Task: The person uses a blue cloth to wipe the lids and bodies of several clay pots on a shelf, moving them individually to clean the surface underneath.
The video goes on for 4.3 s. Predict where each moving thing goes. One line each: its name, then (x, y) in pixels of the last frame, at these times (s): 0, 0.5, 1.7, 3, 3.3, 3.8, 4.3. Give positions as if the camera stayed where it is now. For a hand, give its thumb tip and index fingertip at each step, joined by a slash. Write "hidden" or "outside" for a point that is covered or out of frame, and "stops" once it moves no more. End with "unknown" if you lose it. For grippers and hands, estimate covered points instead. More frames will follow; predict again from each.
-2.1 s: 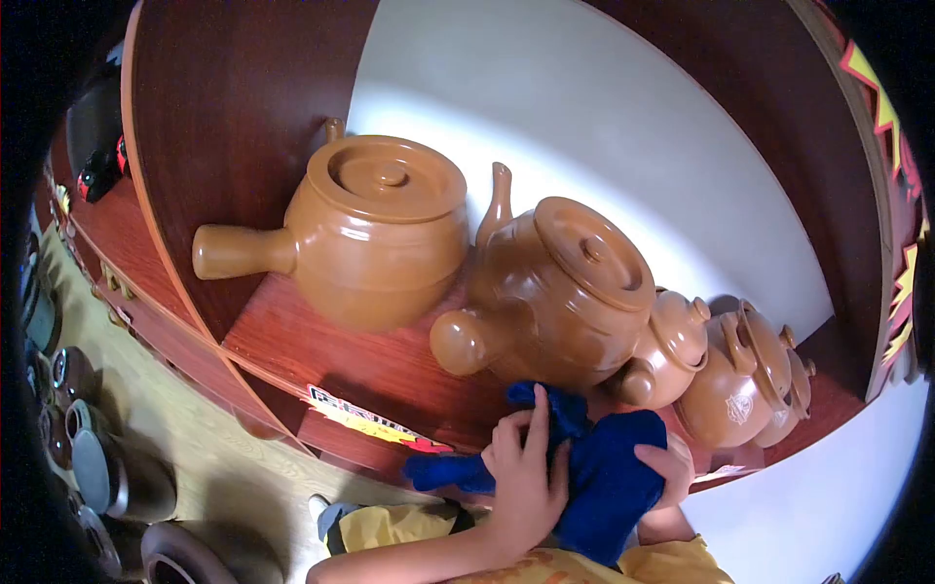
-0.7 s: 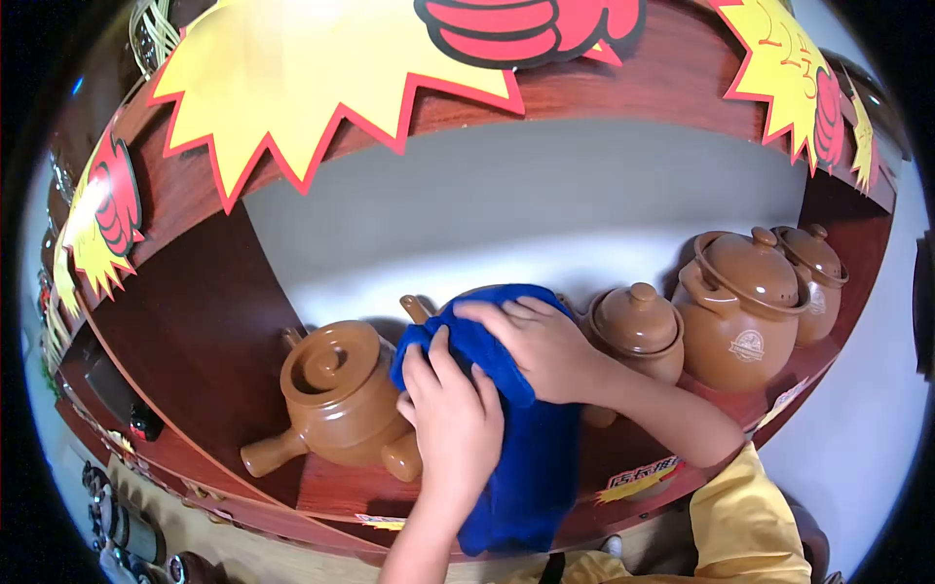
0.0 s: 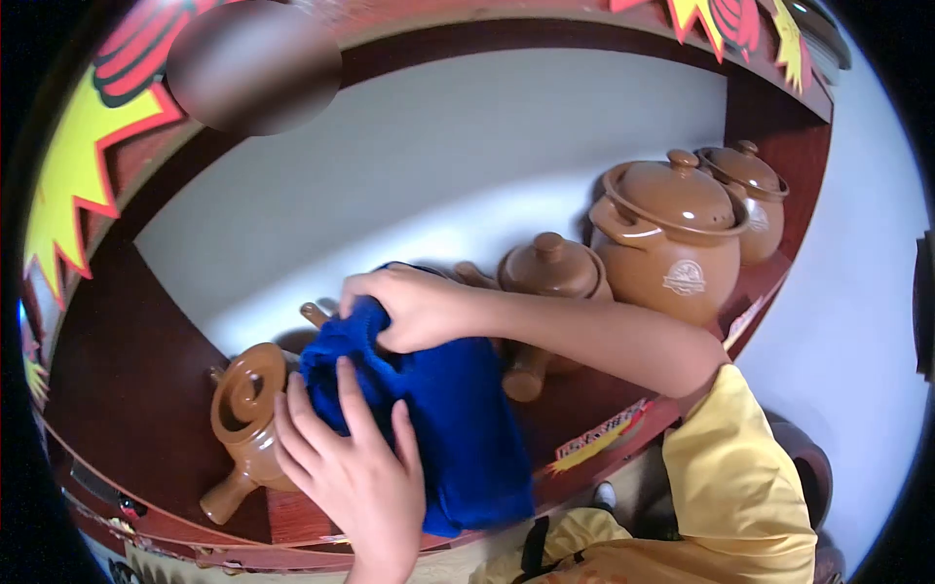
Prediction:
blue cloth: (435, 409) (450, 392) (797, 339) (836, 356) (788, 321) (589, 334) (354, 396)
left hand: (390, 407)/(337, 368) (419, 428)/(372, 385) (617, 536)/(644, 521) (712, 465)/(726, 425) (688, 489)/(702, 456) (420, 456)/(432, 432) (192, 512)/(207, 472)
right hand: (385, 334)/(350, 314) (415, 280)/(390, 259) (746, 326)/(798, 251) (857, 294)/(871, 254) (822, 281)/(810, 231) (622, 267)/(608, 197) (528, 207)/(467, 205)

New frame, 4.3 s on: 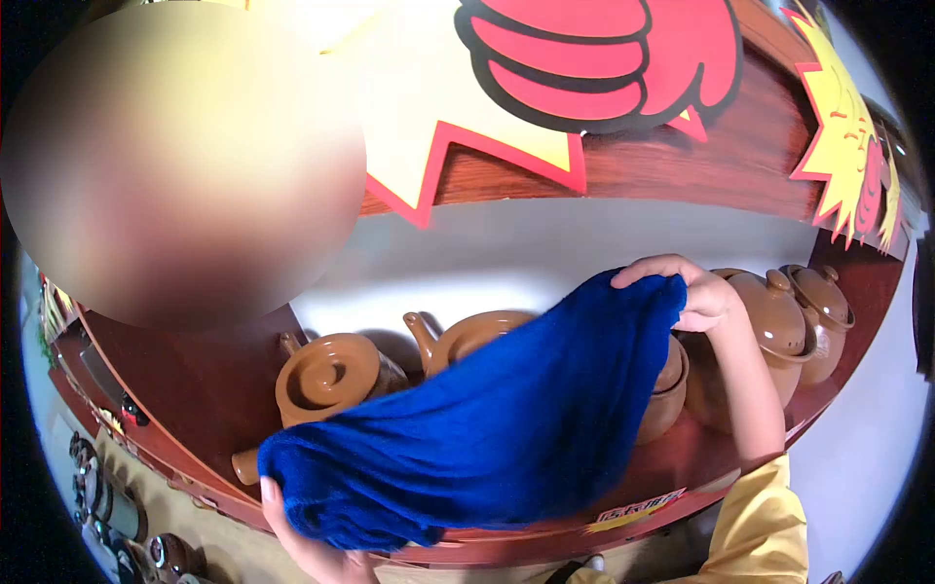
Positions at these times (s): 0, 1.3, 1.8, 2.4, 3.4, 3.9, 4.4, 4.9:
blue cloth: (489, 431) (513, 415) (510, 431) (529, 418) (542, 386) (528, 410) (524, 399) (531, 421)
left hand: (246, 479)/(279, 446) (445, 576)/(408, 540) (437, 583)/(406, 546) outside/(404, 556) (508, 453)/(484, 403) stops
right hand: (670, 310)/(614, 287) (486, 358)/(498, 360) (509, 389)/(504, 389) (492, 340)/(510, 342) (513, 323)/(510, 330) (496, 386)/(481, 370) (502, 392)/(493, 378) (480, 360)/(495, 362)

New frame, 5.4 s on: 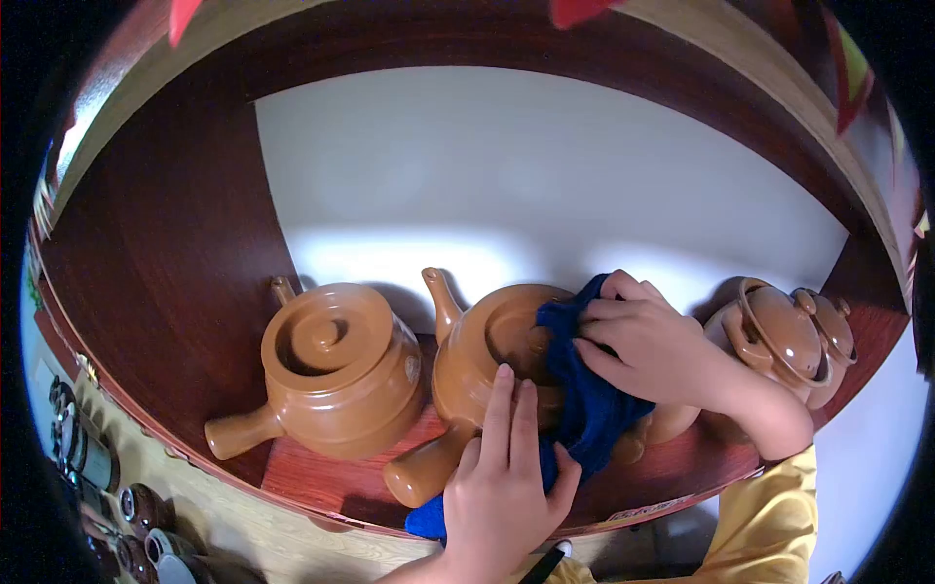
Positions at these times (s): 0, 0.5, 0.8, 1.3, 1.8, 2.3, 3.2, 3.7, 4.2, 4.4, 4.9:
blue cloth: (587, 394) (587, 402) (601, 385) (591, 398) (584, 397) (564, 386) (605, 408) (590, 426) (671, 426) (676, 412) (563, 443)
left hand: (556, 454)/(529, 386) (555, 458)/(528, 389) (549, 454)/(526, 390) (557, 457)/(539, 389) (560, 455)/(540, 385) (559, 466)/(526, 388) (611, 493)/(606, 464) (566, 529)/(548, 499) outside outside (585, 571)/(576, 550)
right hand: (581, 353)/(595, 346) (539, 373)/(523, 353) (616, 356)/(606, 345) (523, 323)/(511, 299) (604, 390)/(600, 341) (594, 460)/(578, 416) (567, 332)/(575, 305) (568, 361)/(570, 324) (760, 315)/(790, 279) (744, 308)/(772, 273) (597, 395)/(574, 365)

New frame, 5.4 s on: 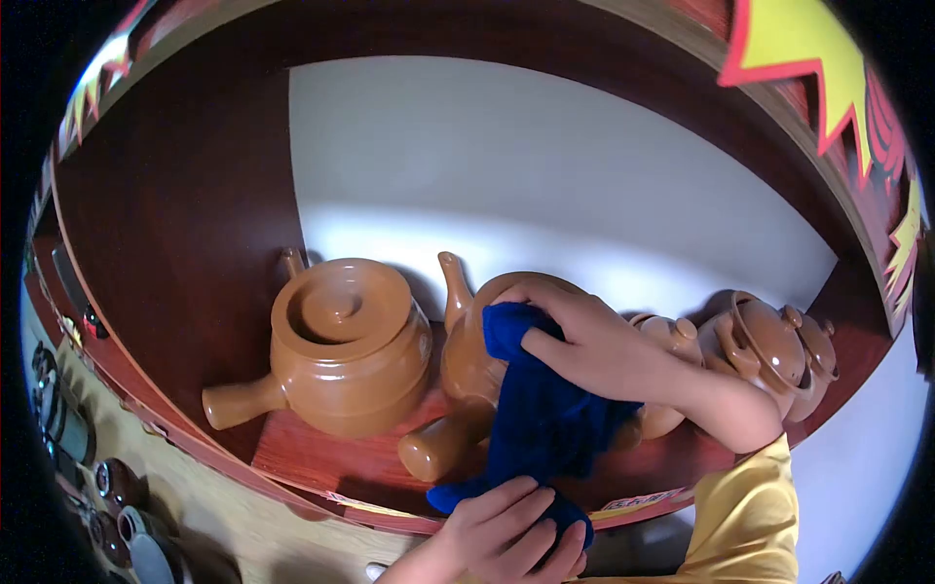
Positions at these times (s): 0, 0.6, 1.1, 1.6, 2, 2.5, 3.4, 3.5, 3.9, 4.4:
blue cloth: (544, 416) (571, 413) (637, 405) (574, 311) (573, 351) (652, 355) (691, 277) (700, 264) (635, 304) (638, 302)
left hand: (592, 555)/(582, 527) (576, 566)/(566, 547) (565, 508)/(584, 514) (535, 224)/(558, 160) (496, 291)/(495, 253) (649, 317)/(641, 243) (592, 241)/(554, 220) (556, 321)/(514, 278) (564, 391)/(514, 315) (564, 398)/(560, 368)
right hand: (526, 333)/(506, 306) (613, 335)/(614, 301) (694, 342)/(685, 327) (626, 246)/(605, 245) (624, 369)/(636, 308) (675, 343)/(680, 330) (722, 227)/(712, 201) (725, 207)/(715, 175) (617, 261)/(601, 231) (607, 268)/(603, 264)

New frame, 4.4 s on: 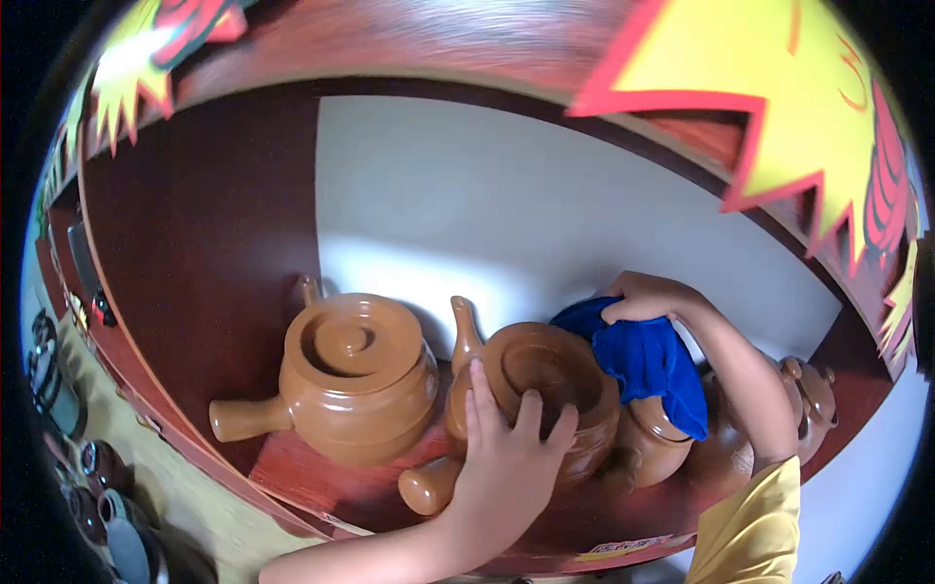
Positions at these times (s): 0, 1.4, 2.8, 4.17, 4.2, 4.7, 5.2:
blue cloth: (640, 355) (509, 330) (523, 304) (745, 494) (748, 505) outside outside
left hand: (560, 446)/(559, 417) (562, 437)/(557, 413) (565, 443)/(566, 414) (565, 498)/(585, 438) (561, 518)/(575, 466) outside (609, 579)/(613, 566)
right hand: (612, 321)/(609, 317) (521, 305)/(498, 308) (554, 280)/(510, 277) (782, 498)/(776, 451) (786, 511)/(782, 460) outside unknown

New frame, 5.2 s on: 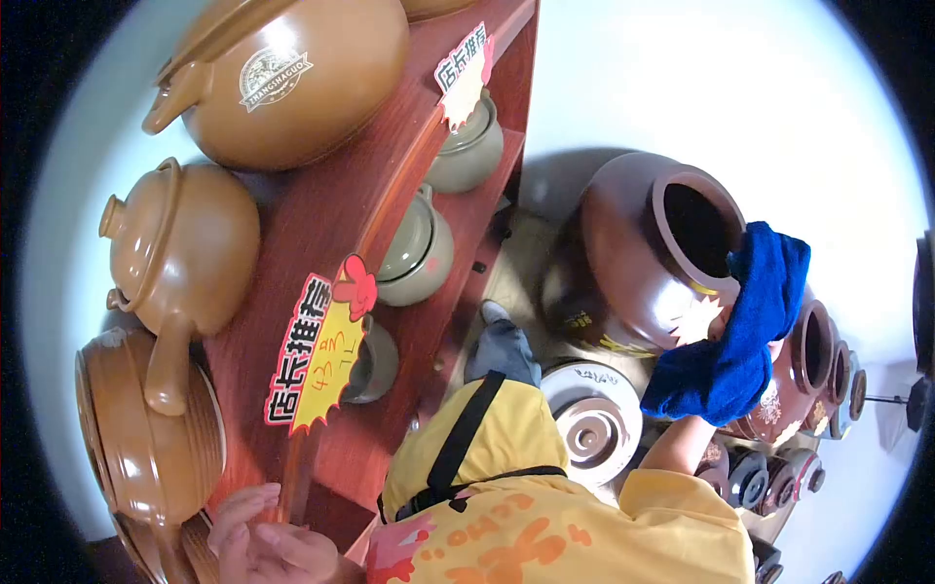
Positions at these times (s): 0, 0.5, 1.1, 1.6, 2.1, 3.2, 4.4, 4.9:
blue cloth: (738, 333) (618, 150) (563, 36) (497, 34) (298, 98) (212, 234) (245, 391) (259, 311)
yellow starburst price tag: (318, 350) (318, 350) (318, 350) (318, 350) (318, 350) (329, 355) (353, 353) (351, 347)
left hand: (258, 524)/(230, 519) (250, 442)/(212, 442) (283, 345)/(217, 348) (238, 441)/(218, 439) (310, 506)/(299, 502) (331, 349)/(295, 339) (357, 350)/(349, 347) (356, 348)/(339, 339)
right hand: (739, 432)/(756, 352) (668, 194)/(630, 152) (621, 35)/(562, 8) (555, 5)/(459, 9) (334, 41)/(264, 76) (225, 175)/(157, 222) (263, 353)/(252, 407) (261, 283)/(247, 323)

